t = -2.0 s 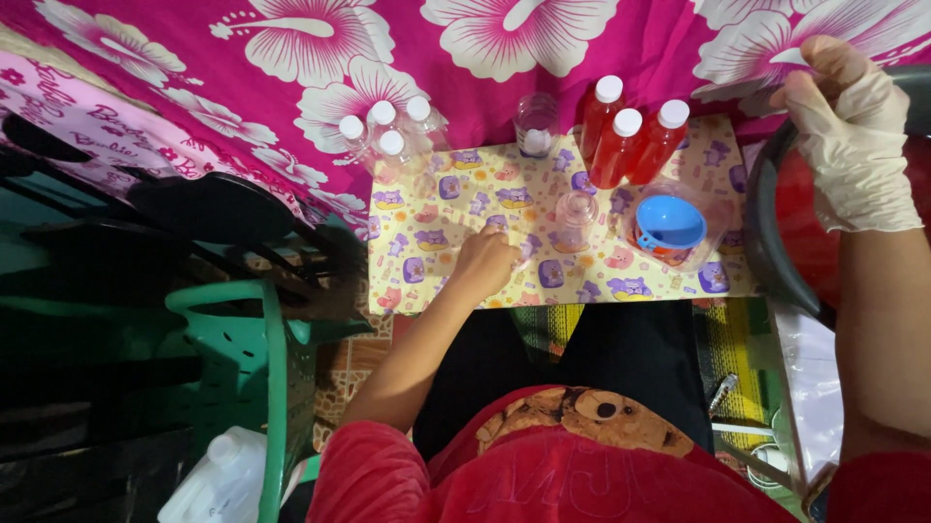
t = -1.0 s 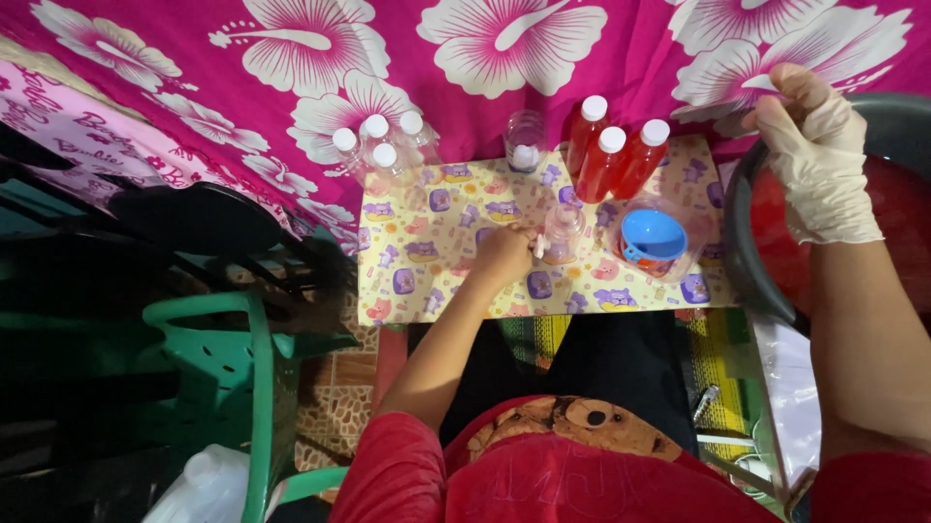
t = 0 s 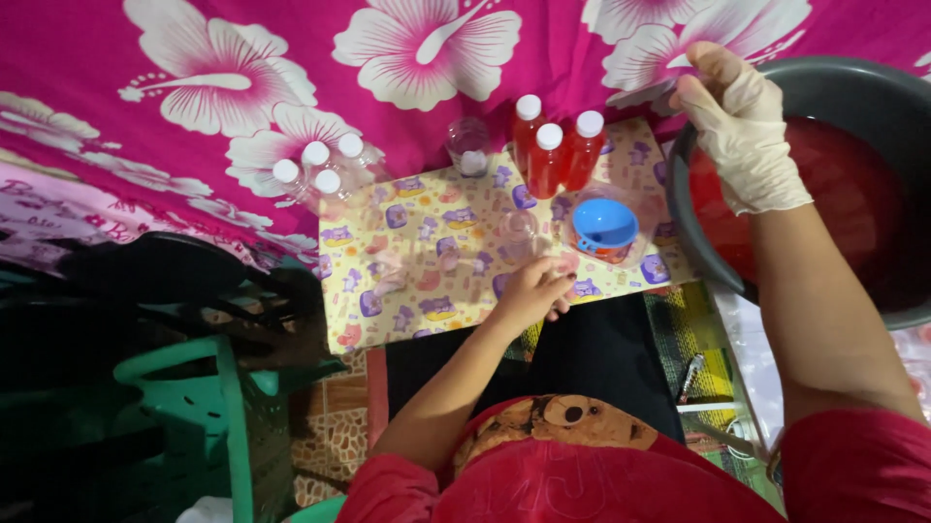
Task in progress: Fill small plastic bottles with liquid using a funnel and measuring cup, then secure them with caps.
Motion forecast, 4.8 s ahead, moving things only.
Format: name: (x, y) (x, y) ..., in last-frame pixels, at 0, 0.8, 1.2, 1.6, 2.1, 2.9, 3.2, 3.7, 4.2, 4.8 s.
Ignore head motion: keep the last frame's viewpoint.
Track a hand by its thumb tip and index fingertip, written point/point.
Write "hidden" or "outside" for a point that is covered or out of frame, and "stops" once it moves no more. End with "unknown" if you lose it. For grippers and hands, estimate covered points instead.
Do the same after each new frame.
blue plastic funnel: (604, 224) (600, 220) (602, 226) (600, 228) (601, 236) (492, 202) (506, 210) (521, 216) (520, 205) (520, 205)
clear measuring cup: (607, 250) (607, 250) (607, 250) (607, 250) (607, 250) (607, 250) (607, 250) (607, 250) (607, 250) (598, 224)
left hand: (572, 278)/(573, 266) (578, 247)/(580, 252) (580, 254)/(582, 261) (579, 258)/(580, 267) (579, 262)/(580, 269) (466, 240)/(474, 247) (484, 243)/(492, 248) (483, 235)/(486, 244) (445, 239)/(446, 242) (461, 250)/(460, 248)
right hand: (680, 79)/(688, 52) (672, 87)/(674, 62) (670, 87)/(672, 62) (672, 86)/(675, 61) (677, 86)/(681, 61) (672, 89)/(674, 63) (671, 86)/(674, 63) (614, 131)/(624, 142) (583, 167)/(575, 163) (578, 172)/(569, 163)

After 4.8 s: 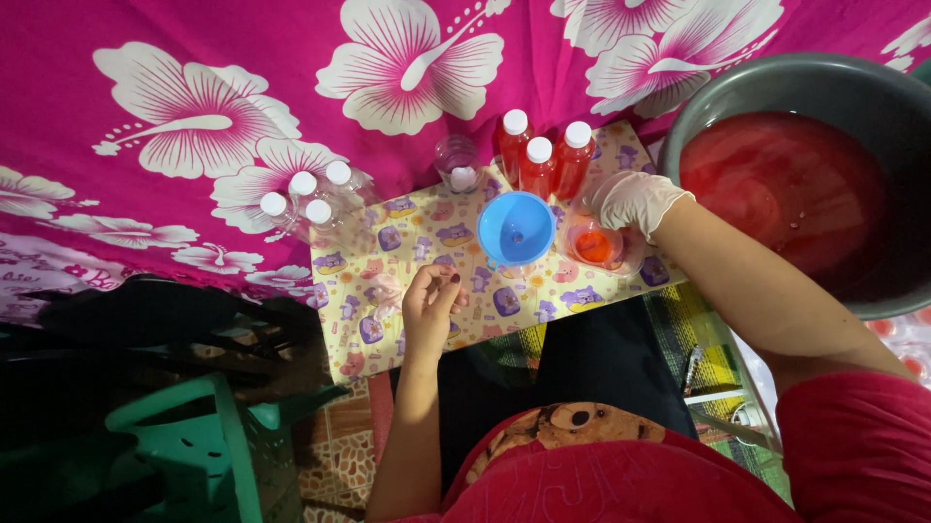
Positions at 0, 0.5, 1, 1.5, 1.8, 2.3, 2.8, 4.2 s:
clear measuring cup: (594, 241) (591, 241) (590, 240) (591, 241) (594, 239) (597, 218) stops
clear square plastic tub: (601, 244) (601, 244) (601, 244) (601, 244) (601, 244) (601, 244) (594, 239) (583, 233)
left hand: (456, 278)/(455, 275) (455, 283)/(453, 276) (456, 283)/(454, 279) (459, 284)/(457, 279) (466, 287)/(464, 282) (481, 289)/(477, 285) (570, 263)/(567, 267) (485, 290)/(484, 287)
right hand: (568, 190)/(559, 182) (562, 192)/(551, 182) (561, 196)/(550, 182) (556, 201)/(544, 185) (550, 198)/(538, 178) (598, 197)/(584, 174) (604, 193)/(589, 169) (603, 207)/(587, 175)

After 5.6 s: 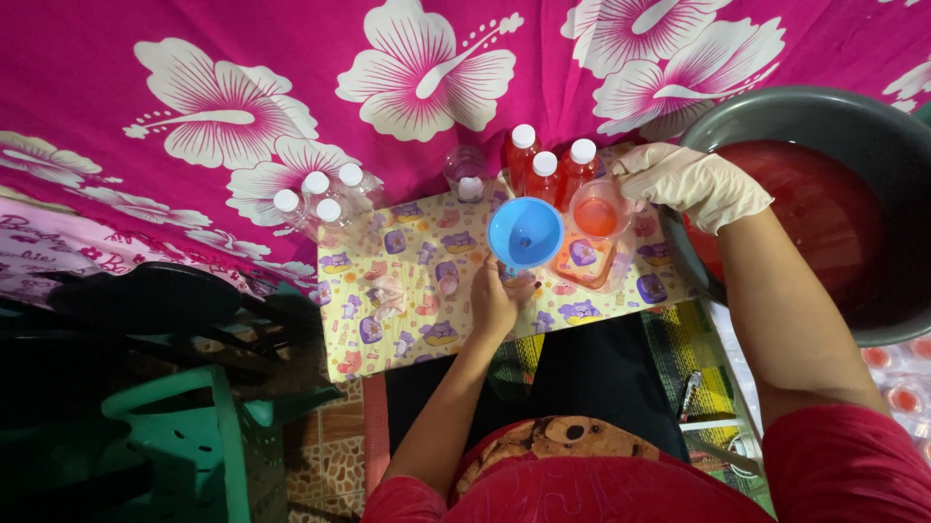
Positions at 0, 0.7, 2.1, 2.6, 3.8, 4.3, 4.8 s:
clear measuring cup: (598, 211) (596, 203) (551, 174) (536, 186) (545, 177) (540, 170) (540, 166)
right hand: (622, 207)/(608, 177) (619, 196)/(606, 169) (581, 165)/(589, 162) (566, 174)/(577, 179) (578, 162)/(589, 167) (571, 149)/(616, 166) (576, 153)/(587, 169)

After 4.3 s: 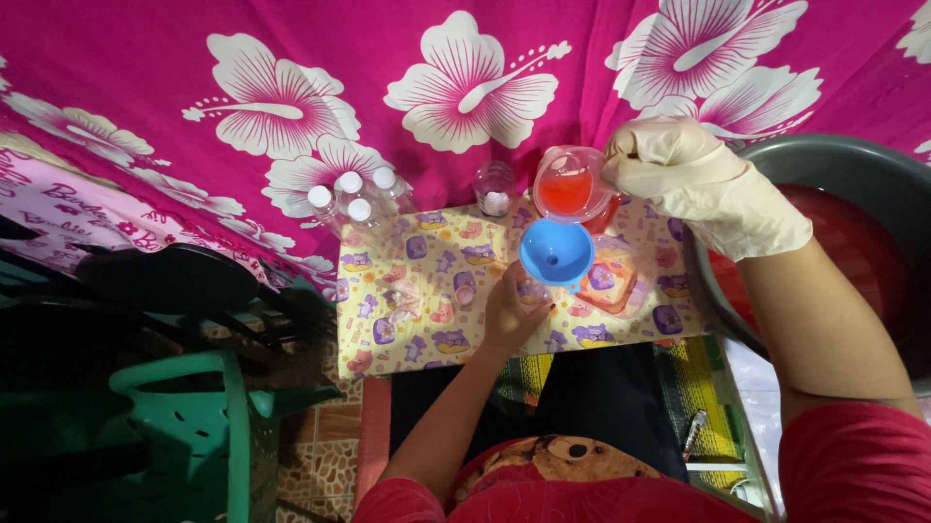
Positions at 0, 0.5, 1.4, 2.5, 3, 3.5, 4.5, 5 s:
right hand: (604, 166)/(647, 186) (608, 171)/(617, 187) stops

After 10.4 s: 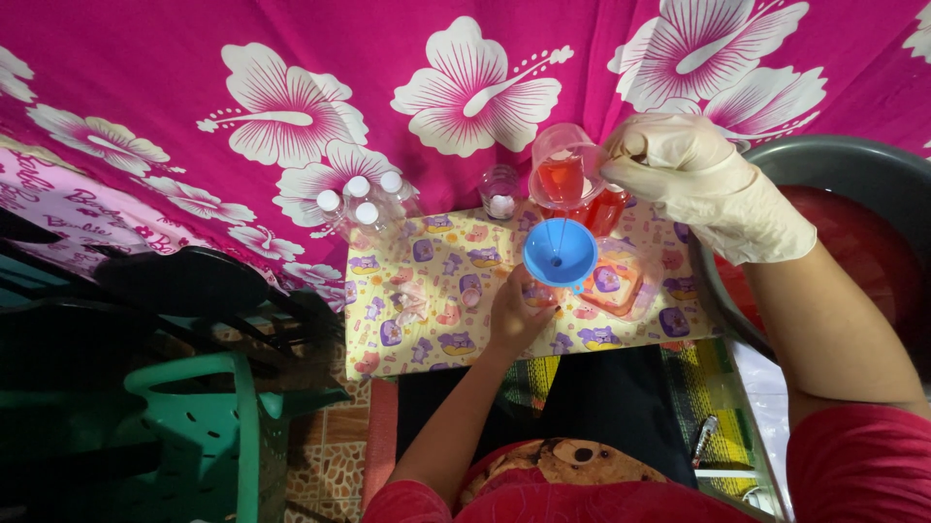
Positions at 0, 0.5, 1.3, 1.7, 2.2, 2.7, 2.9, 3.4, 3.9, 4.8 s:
clear measuring cup: (564, 167) (567, 165) (567, 165) (565, 165) (566, 165) (567, 159) (571, 152) (577, 134) (585, 123) (592, 124)
right hand: (600, 168)/(621, 188) (604, 163)/(624, 184) (605, 167)/(621, 187) (603, 169)/(622, 188) (603, 167)/(626, 187) (604, 167)/(626, 186) (613, 163)/(633, 184) (615, 159)/(633, 171) (631, 156)/(647, 163) (646, 151)/(645, 158)

